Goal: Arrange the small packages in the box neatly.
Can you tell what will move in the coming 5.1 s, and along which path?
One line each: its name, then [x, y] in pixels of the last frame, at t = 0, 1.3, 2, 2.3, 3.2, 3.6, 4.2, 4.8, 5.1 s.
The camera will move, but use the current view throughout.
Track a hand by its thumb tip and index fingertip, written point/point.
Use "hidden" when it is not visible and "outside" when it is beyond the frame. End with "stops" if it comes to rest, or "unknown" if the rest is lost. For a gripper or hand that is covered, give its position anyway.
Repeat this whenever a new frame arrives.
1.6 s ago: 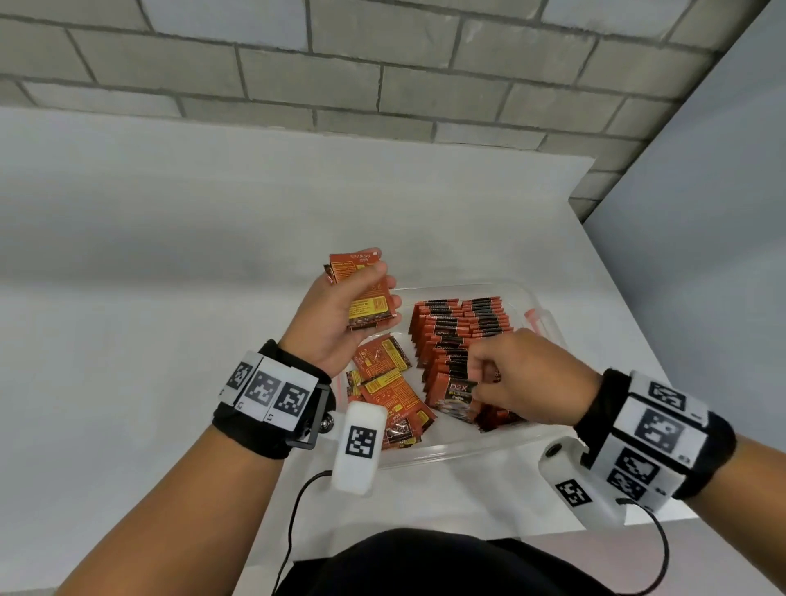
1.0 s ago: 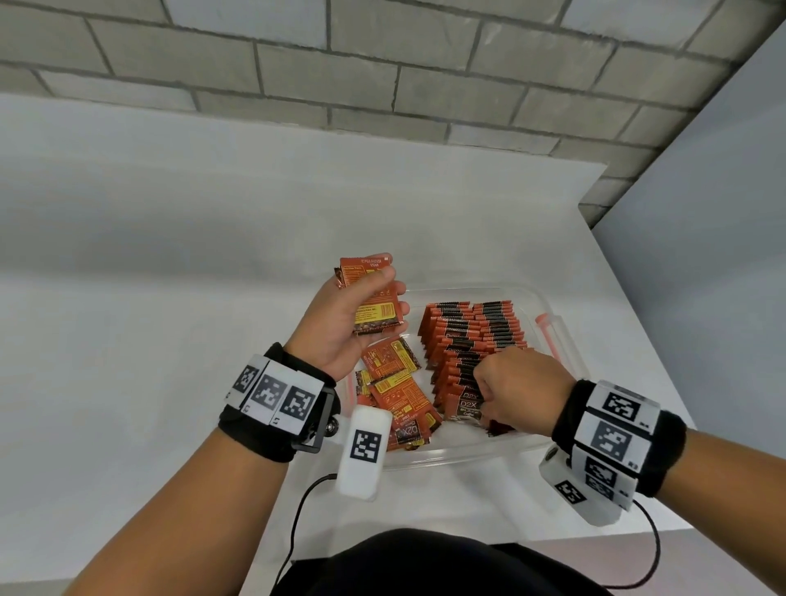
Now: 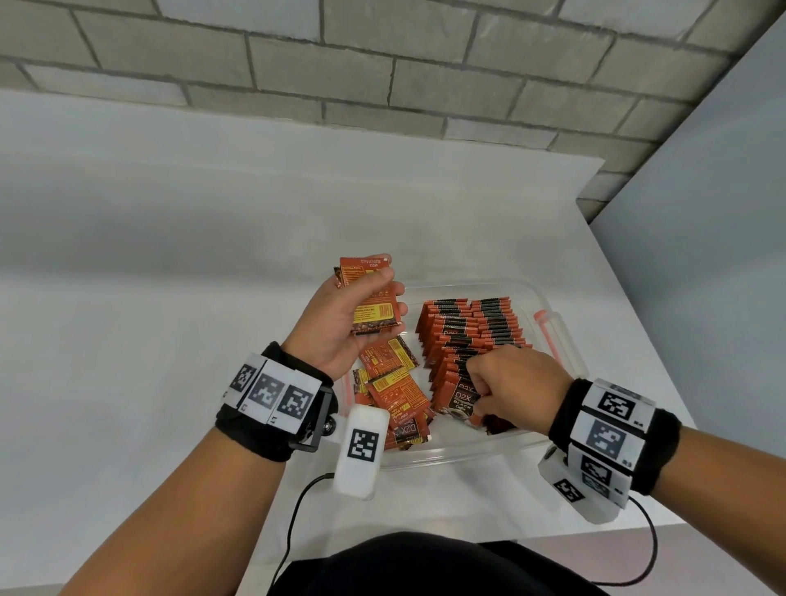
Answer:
stack of orange sachets: [368, 295] [309, 341] [310, 343] [305, 341] [425, 307] [421, 315] [404, 306] [389, 307] [382, 293]
small bunch of orange sachets: [400, 403] [400, 403] [395, 406] [391, 411] [452, 299] [459, 306] [450, 315] [447, 315] [457, 305]
left hand: [393, 271]/[397, 260] [341, 332]/[336, 307] [340, 331]/[336, 307] [338, 330]/[333, 307] [461, 305]/[482, 281] [481, 306]/[482, 280] [440, 318]/[443, 275] [413, 311]/[428, 277] [427, 311]/[406, 256]
right hand: [473, 393]/[482, 387] [400, 394]/[406, 368] [375, 406]/[392, 390] [362, 418]/[365, 409] [446, 301]/[442, 264] [470, 289]/[457, 264] [458, 303]/[455, 289] [470, 305]/[458, 292] [465, 299]/[455, 290]

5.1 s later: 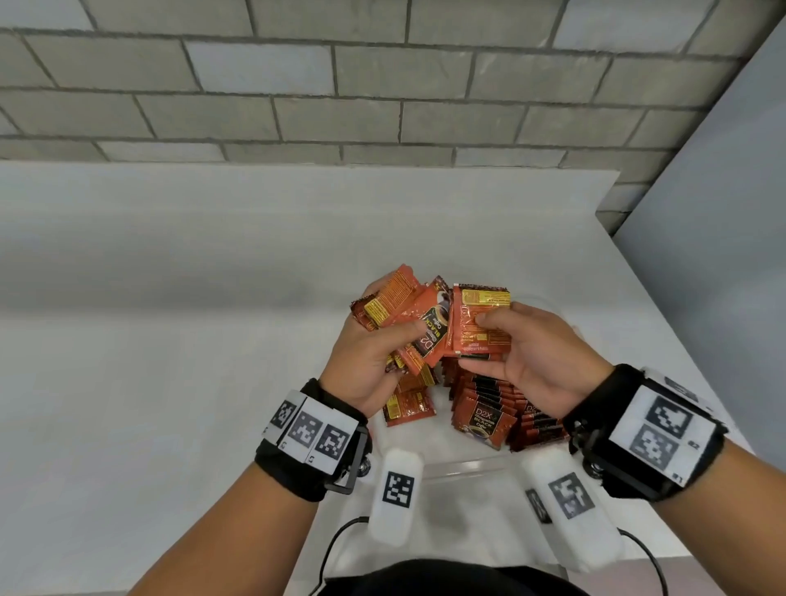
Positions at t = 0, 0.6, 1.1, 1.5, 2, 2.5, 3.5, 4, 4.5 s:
stack of orange sachets: [393, 313] [402, 310] [394, 304] [400, 308] [409, 324] [438, 329] [453, 336] [443, 327] [419, 323]
orange coffee sachet: hidden hidden hidden hidden hidden hidden hidden [464, 325] [445, 317]
left hand: [434, 328]/[414, 278] [437, 324]/[424, 277] [426, 318]/[414, 269] [428, 315]/[420, 267] [430, 318]/[433, 286] [467, 320]/[488, 299] [438, 289]/[474, 297] [452, 327]/[469, 302] [435, 296]/[450, 287]
right hand: [472, 315]/[463, 307] [462, 310]/[444, 308] [475, 306]/[463, 298] [472, 305]/[458, 300] [482, 317]/[468, 305] [455, 317]/[435, 301] [438, 391]/[429, 270] [421, 368]/[435, 263] [452, 338]/[444, 302]

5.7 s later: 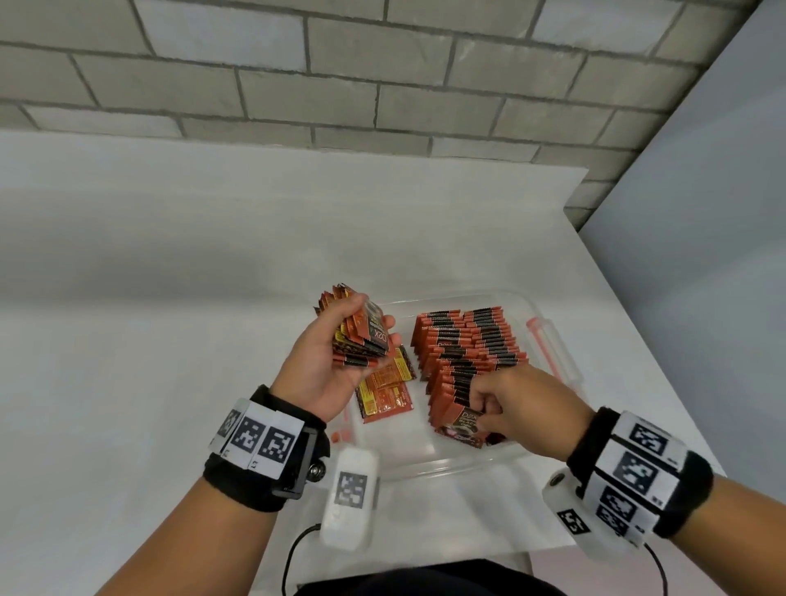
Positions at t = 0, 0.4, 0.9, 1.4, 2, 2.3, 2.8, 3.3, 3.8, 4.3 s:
stack of orange sachets: [354, 327] [353, 326] [380, 327] [402, 332] [401, 338] [381, 323] [370, 322] [366, 318] [377, 318] [400, 313]
orange coffee sachet: [372, 326] [370, 324] [397, 325] [429, 327] [440, 340] [451, 342] [459, 429] [461, 433] [465, 429] [465, 429]
orange coffee sachet: hidden hidden hidden hidden hidden [394, 325] [383, 324] [380, 320] [394, 318] [426, 310]
left hand: [363, 299]/[373, 300] [363, 298]/[373, 299] [395, 302]/[411, 299] [434, 331]/[425, 292] [424, 344]/[438, 306] [403, 322]/[406, 286] [380, 308]/[389, 284] [374, 304]/[384, 280] [390, 306]/[400, 286] [422, 310]/[424, 270]
right hand: [472, 418]/[469, 412] [470, 412]/[475, 410] [445, 349]/[452, 327] [435, 320]/[446, 313] [445, 315]/[452, 247] [464, 325]/[461, 315] [458, 415]/[460, 414] [464, 411]/[465, 420] [461, 408]/[462, 395] [437, 315]/[451, 293]

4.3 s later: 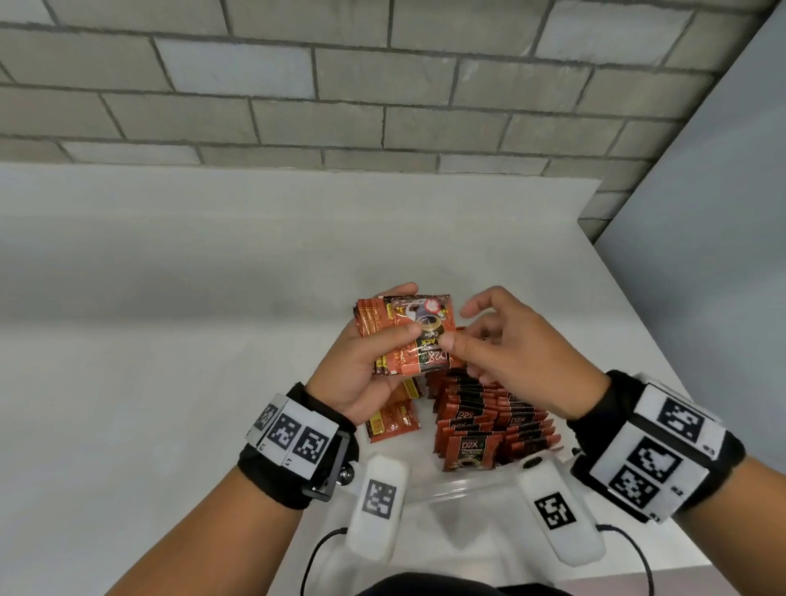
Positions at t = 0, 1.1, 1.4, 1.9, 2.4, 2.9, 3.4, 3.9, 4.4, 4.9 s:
stack of orange sachets: [400, 334] [368, 319] [368, 325] [375, 330] [399, 343] [395, 355] [388, 342] [391, 344] [367, 338] [369, 343]
orange coffee sachet: [424, 333] [468, 443] [467, 452] [465, 456] [478, 464] [478, 464] [478, 464] [478, 464] hidden hidden
orange coffee sachet: hidden [377, 319] [378, 325] [386, 330] [412, 342] [441, 342] [430, 363] [459, 393] [475, 458] [472, 461]
orange coffee sachet: hidden hidden hidden hidden hidden hidden hidden [399, 345] [373, 339] [375, 344]
left hand: [421, 332]/[425, 290] [387, 315]/[387, 275] [389, 318]/[387, 279] [400, 324]/[396, 287] [416, 339]/[421, 305] [417, 322]/[426, 315] [424, 347]/[417, 303] [414, 320]/[415, 304] [380, 315]/[385, 295] [384, 318]/[391, 306]
right hand: [436, 337]/[452, 314] [466, 432]/[448, 428] [470, 433]/[458, 430] [466, 432]/[461, 436] [454, 389]/[455, 375] [459, 338]/[478, 336] [440, 409]/[447, 384] [476, 379]/[460, 364] [484, 446]/[483, 449] [478, 445]/[483, 444]

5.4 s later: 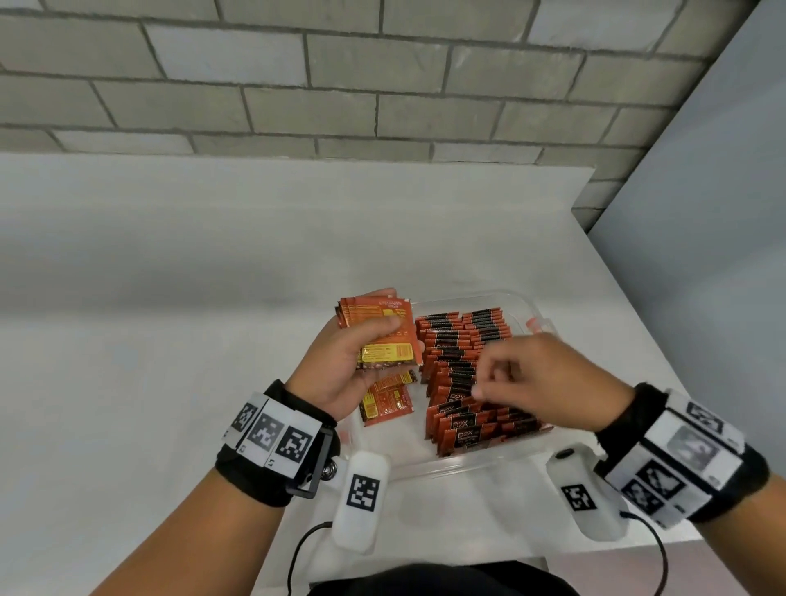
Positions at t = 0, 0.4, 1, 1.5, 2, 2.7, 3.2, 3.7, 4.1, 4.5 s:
stack of orange sachets: [378, 331] [417, 337] [378, 306] [405, 323] [378, 311] [381, 315] [394, 348] [412, 361] stops
orange coffee sachet: [386, 333] [430, 340] [424, 315] [455, 325] [479, 424] [463, 440] [465, 438] [467, 440] hidden hidden
orange coffee sachet: hidden hidden hidden hidden [383, 312] [385, 317] [398, 348] hidden hidden hidden
left hand: [398, 320]/[404, 291] [444, 314]/[456, 302] [415, 302]/[413, 274] [447, 324]/[435, 293] [405, 293]/[404, 284] [405, 298]/[405, 294] [429, 337]/[429, 336] [447, 355]/[455, 352] [447, 352]/[457, 353] [445, 350]/[450, 351]
right hand: [467, 392]/[480, 392] [442, 330]/[436, 298] [441, 339]/[453, 301] [463, 333]/[464, 315] [489, 412]/[473, 417] [471, 428]/[473, 434] [476, 434]/[479, 436] [474, 427]/[471, 435] [482, 395]/[474, 398] [494, 403]/[460, 387]

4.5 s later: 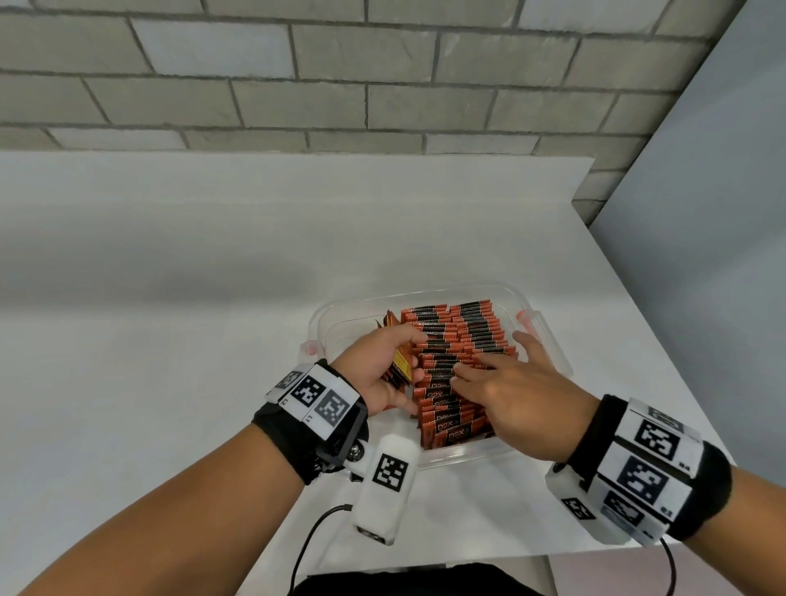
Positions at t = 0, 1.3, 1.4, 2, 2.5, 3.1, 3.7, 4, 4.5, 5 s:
stack of orange sachets: [397, 351] [384, 337] [384, 337] [387, 331] [387, 333] [378, 326] [358, 320] [339, 287] [348, 294] [371, 306]
orange coffee sachet: hidden hidden hidden hidden hidden [384, 328] [391, 312] [387, 268] [482, 320] [510, 420]
left hand: [428, 341]/[433, 343] [409, 328]/[413, 328] [409, 328]/[410, 328] [404, 321]/[403, 321] [412, 318]/[411, 319] [399, 311]/[409, 307] [366, 278]/[387, 282] [367, 273]/[372, 259] [379, 275]/[366, 249] [403, 290]/[392, 259]
right hand: [476, 395]/[443, 379] [470, 363]/[447, 341] [467, 360]/[445, 344] [458, 340]/[440, 333] [449, 329]/[429, 320] [419, 313]/[411, 294] [409, 310]/[426, 301] [402, 286]/[416, 258] [495, 313]/[481, 306] [512, 410]/[494, 413]

